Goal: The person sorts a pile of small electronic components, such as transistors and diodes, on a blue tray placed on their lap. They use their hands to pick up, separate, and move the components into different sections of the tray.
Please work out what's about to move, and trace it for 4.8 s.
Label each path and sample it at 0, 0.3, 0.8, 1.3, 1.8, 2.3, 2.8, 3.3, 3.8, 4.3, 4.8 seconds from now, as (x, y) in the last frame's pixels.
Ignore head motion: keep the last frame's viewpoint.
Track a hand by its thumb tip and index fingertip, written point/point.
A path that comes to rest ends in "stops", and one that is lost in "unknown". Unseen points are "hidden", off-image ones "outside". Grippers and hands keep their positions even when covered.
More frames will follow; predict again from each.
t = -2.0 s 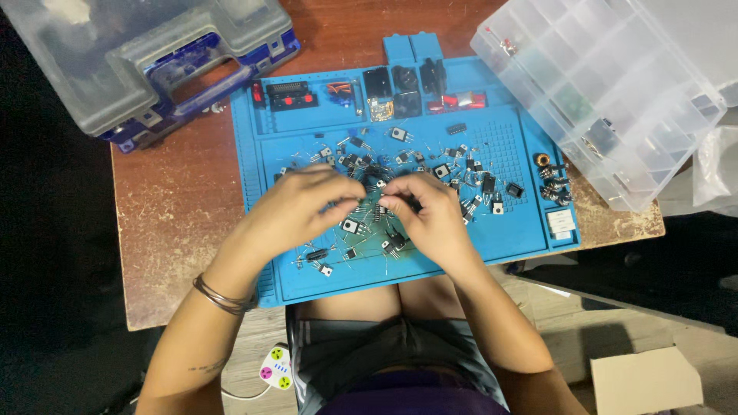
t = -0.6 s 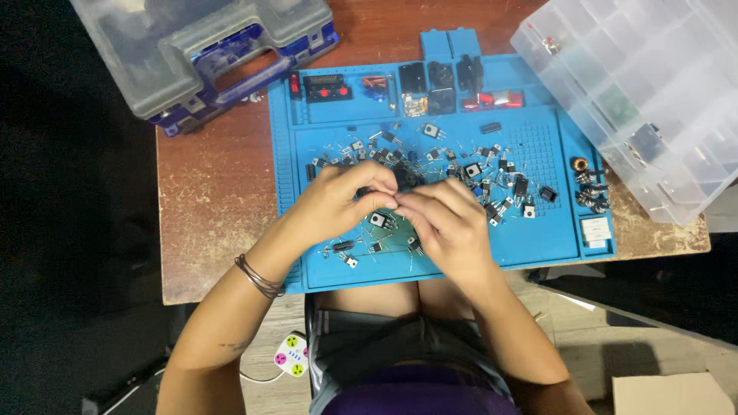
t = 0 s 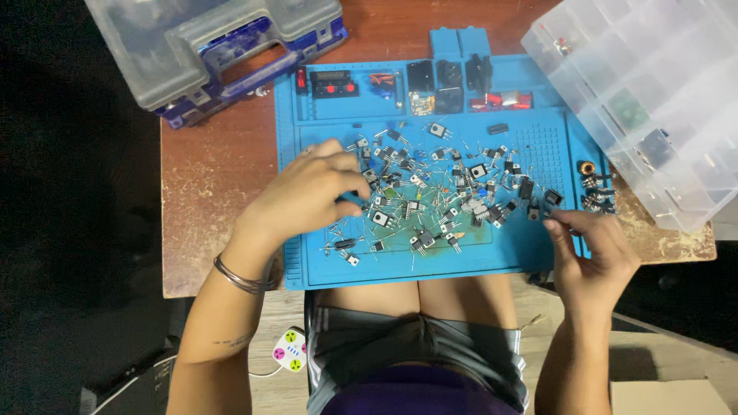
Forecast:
small diode with wire leads: (547, 214) (633, 224) hidden hidden hidden hidden hidden hidden hidden hidden hidden
small diode with wire leads: hidden hidden hidden (402, 211) (578, 209) (696, 203) hidden hidden hidden hidden hidden
small diode with wire leads: hidden hidden hidden hidden hidden hidden (398, 199) (408, 218) (601, 198) (701, 202) hidden
left hand: (359, 218)/(364, 200) (375, 223)/(378, 203) (396, 213)/(394, 192) (403, 219)/(405, 207) (358, 228)/(355, 209) (350, 220)/(349, 219) (392, 201)/(392, 197) (403, 219)/(400, 217) (371, 189)/(375, 186) (345, 208)/(359, 194) (363, 201)/(365, 194)
right hand: (551, 220)/(556, 216) (638, 229)/(640, 223) (673, 203)/(674, 195) (410, 216)/(403, 212) (577, 214)/(586, 206) (702, 206)/(706, 202) (445, 238)/(444, 220) (411, 223)/(408, 212) (598, 202)/(606, 195) (694, 212)/(701, 200) (648, 204)/(653, 200)

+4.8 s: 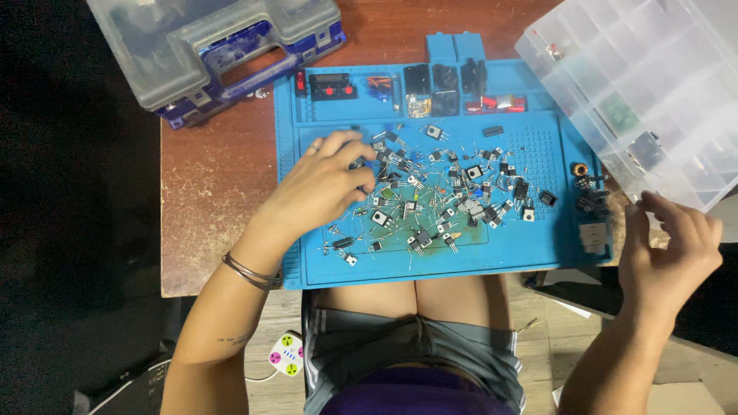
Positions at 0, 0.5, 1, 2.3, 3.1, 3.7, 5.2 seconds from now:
left hand: (361, 199)/(363, 193) (364, 197)/(366, 184) (373, 191)/(368, 192) (402, 172)/(404, 162) (396, 178)/(400, 171) (392, 184)/(388, 178) (390, 179)/(414, 178)
right hand: (639, 203)/(644, 199) (544, 197)/(550, 186) (482, 211)/(485, 201) (676, 194)/(676, 184) (421, 168)/(412, 164) (405, 181)/(411, 175) (656, 188)/(663, 172)

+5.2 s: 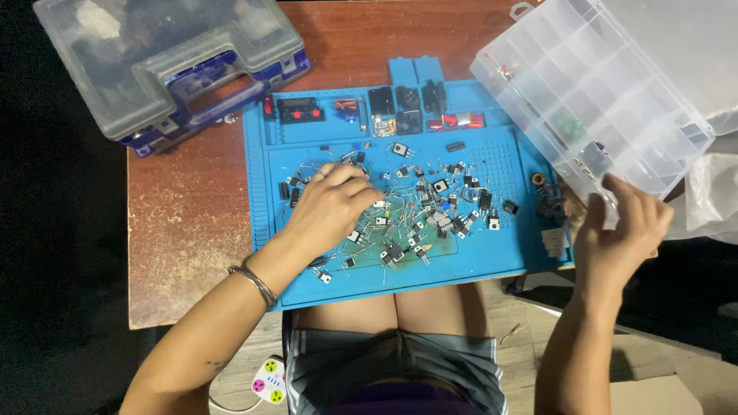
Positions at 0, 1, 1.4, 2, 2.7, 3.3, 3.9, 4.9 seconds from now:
small diode with wire leads: hidden (456, 226) (615, 205) hidden hidden hidden hidden hidden
left hand: (357, 197)/(380, 196) (392, 239)/(391, 189) (340, 187)/(366, 163) (350, 170)/(359, 139) (280, 186)/(289, 179) (305, 198)/(307, 188) (304, 167)/(310, 162) (379, 295)/(404, 230)
right hand: (600, 196)/(604, 180) (457, 229)/(458, 223) (625, 214)/(625, 209) (605, 193)/(605, 194) (351, 165)/(351, 162) (358, 164)/(360, 157) (357, 164)/(357, 159) (411, 164)/(418, 164)

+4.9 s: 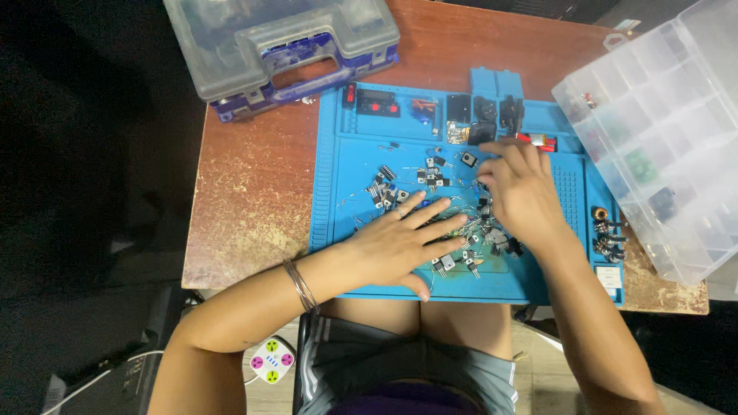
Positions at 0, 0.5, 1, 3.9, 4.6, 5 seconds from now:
small diode with wire leads: hidden hidden hidden (358, 183) (394, 193) (484, 213)
left hand: (428, 301)/(463, 241) (402, 214)/(402, 206) (380, 159)/(388, 149) (352, 187)/(349, 181) (398, 204)/(396, 201) (418, 226)/(439, 202)
right hand: (480, 176)/(486, 177) (692, 239)/(691, 233) (695, 259)/(701, 255) (659, 256)/(672, 240) (401, 208)/(399, 195) (489, 211)/(490, 211)

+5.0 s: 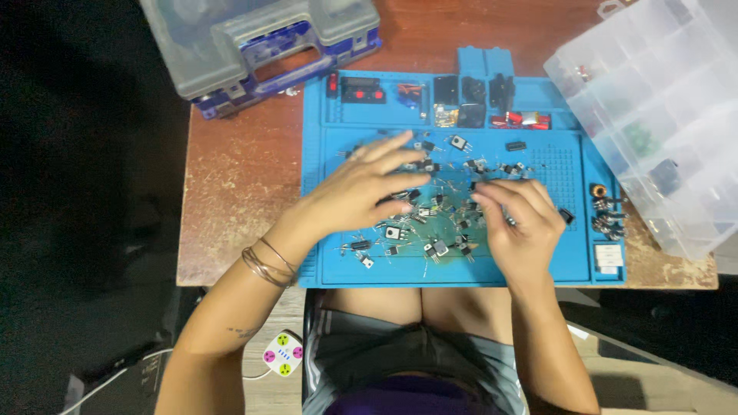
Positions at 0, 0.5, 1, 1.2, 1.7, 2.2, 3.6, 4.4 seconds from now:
small diode with wire leads: (473, 191) (682, 225) hidden hidden hidden hidden hidden hidden
left hand: (408, 209)/(428, 183) (411, 212)/(429, 193) (383, 164)/(391, 163) (382, 163)/(384, 160) (371, 158)/(377, 152) (381, 159)/(385, 154) stops
right hand: (478, 190)/(478, 189) (691, 230)/(697, 220) (654, 220)/(658, 213) (524, 213)/(521, 201) (417, 232)/(408, 203) (486, 221)/(494, 210) (476, 221)/(487, 214) (726, 206)/(727, 197)

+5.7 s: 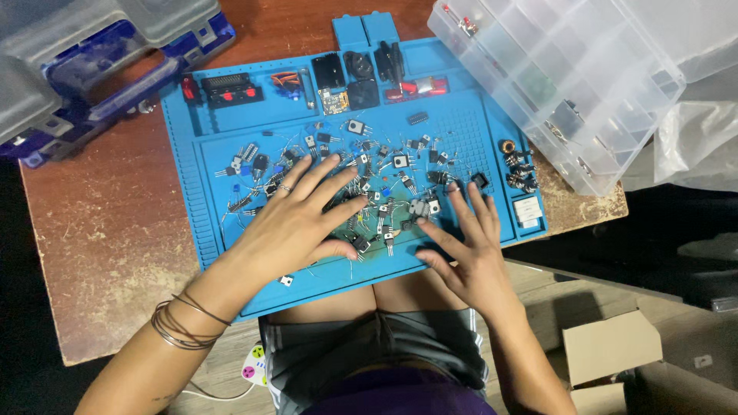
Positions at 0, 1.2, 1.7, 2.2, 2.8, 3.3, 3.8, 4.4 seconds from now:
small diode with wire leads: hidden hidden hidden hidden (432, 192) (590, 161) hidden hidden
right hand: (418, 255)/(418, 223) (411, 270)/(401, 245) (403, 280)/(410, 215) (394, 262)/(396, 197) (426, 195)/(437, 194) (597, 167)/(596, 164) (404, 200)/(413, 161) (382, 225)/(385, 169)

